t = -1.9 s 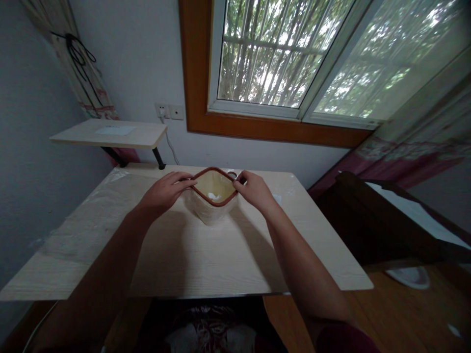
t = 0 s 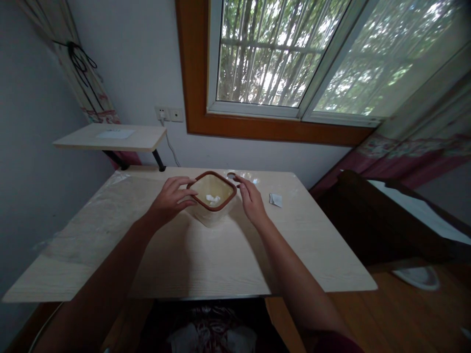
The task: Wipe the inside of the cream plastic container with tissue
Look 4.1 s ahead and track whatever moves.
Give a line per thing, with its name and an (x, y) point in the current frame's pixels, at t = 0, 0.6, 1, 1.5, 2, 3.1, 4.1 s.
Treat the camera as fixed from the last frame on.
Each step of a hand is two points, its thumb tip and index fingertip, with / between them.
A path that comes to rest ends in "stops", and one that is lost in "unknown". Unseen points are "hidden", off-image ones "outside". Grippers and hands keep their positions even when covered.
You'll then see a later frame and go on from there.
cream plastic container: (212, 198) (197, 193) (143, 181) (129, 180) stops
brown square rim ring: (212, 190) (197, 186) (139, 172) (123, 170) stops
small white paper tag: (275, 199) (272, 198) (271, 197) (268, 198) (264, 197) (223, 197) (137, 216)
left hand: (196, 203)/(197, 194) (189, 203)/(188, 200) (134, 189)/(132, 185) (115, 184)/(114, 180) (111, 188)/(109, 181) (219, 207)/(223, 203) (138, 217)/(140, 215)
right hand: (242, 185)/(236, 176) (265, 197)/(262, 189) (270, 198)/(268, 191) (266, 200)/(264, 195) (266, 200)/(265, 189) (243, 208)/(238, 195) (241, 211)/(234, 201)

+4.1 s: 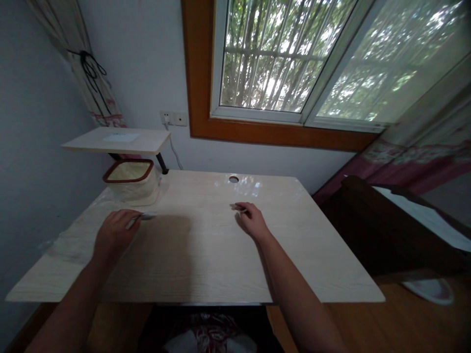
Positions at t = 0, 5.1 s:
left hand: (141, 219)/(142, 217) (141, 205)/(145, 199)
right hand: (242, 215)/(236, 205) (327, 205)/(307, 202)

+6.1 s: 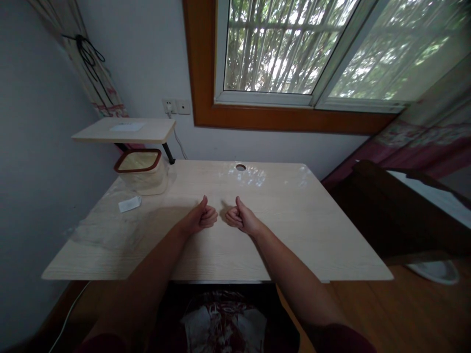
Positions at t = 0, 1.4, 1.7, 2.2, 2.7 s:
cream plastic container: (142, 172) (142, 172) (142, 172) (142, 172) (152, 170)
left hand: (207, 195)/(203, 217) (212, 197)/(207, 219) (207, 193)/(206, 206) (185, 185)/(184, 184) (151, 171)/(148, 167)
right hand: (236, 196)/(239, 220) (234, 198)/(236, 221) (244, 189)/(240, 200) (242, 192)/(239, 194) (241, 193)/(238, 194)

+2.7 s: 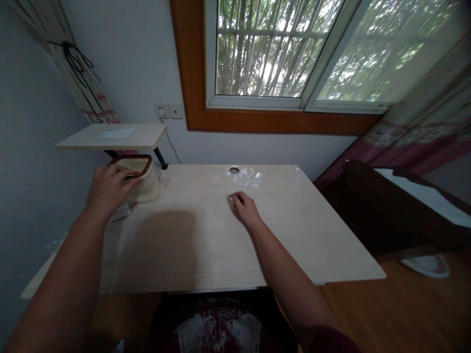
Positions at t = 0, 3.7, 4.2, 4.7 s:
cream plastic container: (138, 177) (211, 187) stops
brown square rim ring: (130, 167) (211, 178) stops
left hand: (140, 178)/(137, 174) (194, 193)/(197, 187) (194, 193)/(193, 185) (202, 201)/(197, 185)

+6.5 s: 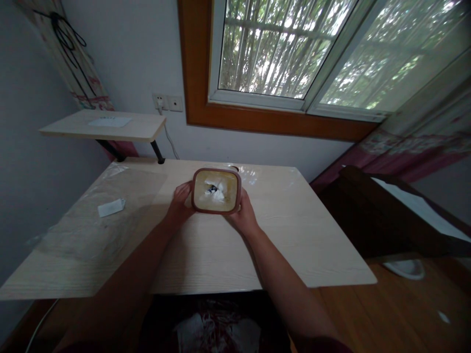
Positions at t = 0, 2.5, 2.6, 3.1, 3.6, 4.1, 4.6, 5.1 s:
right hand: (220, 208)/(229, 185) (225, 208)/(233, 188) (224, 209)/(230, 191) (218, 214)/(232, 194) stops

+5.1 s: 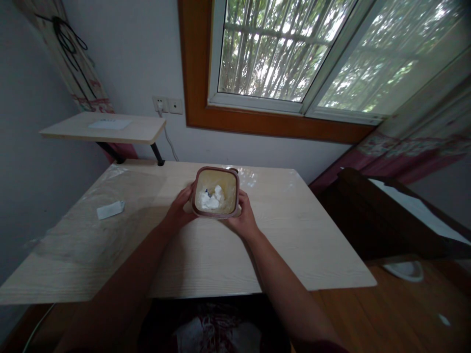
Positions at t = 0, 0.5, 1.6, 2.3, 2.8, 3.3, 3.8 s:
brown square rim ring: (216, 191) (217, 191) (216, 191) (215, 189) (214, 184) stops
left hand: (203, 213)/(197, 186) (202, 213)/(197, 185) (202, 213)/(198, 186) (203, 212)/(198, 186) (202, 209)/(197, 185) (200, 208)/(198, 194) (201, 210)/(202, 206)

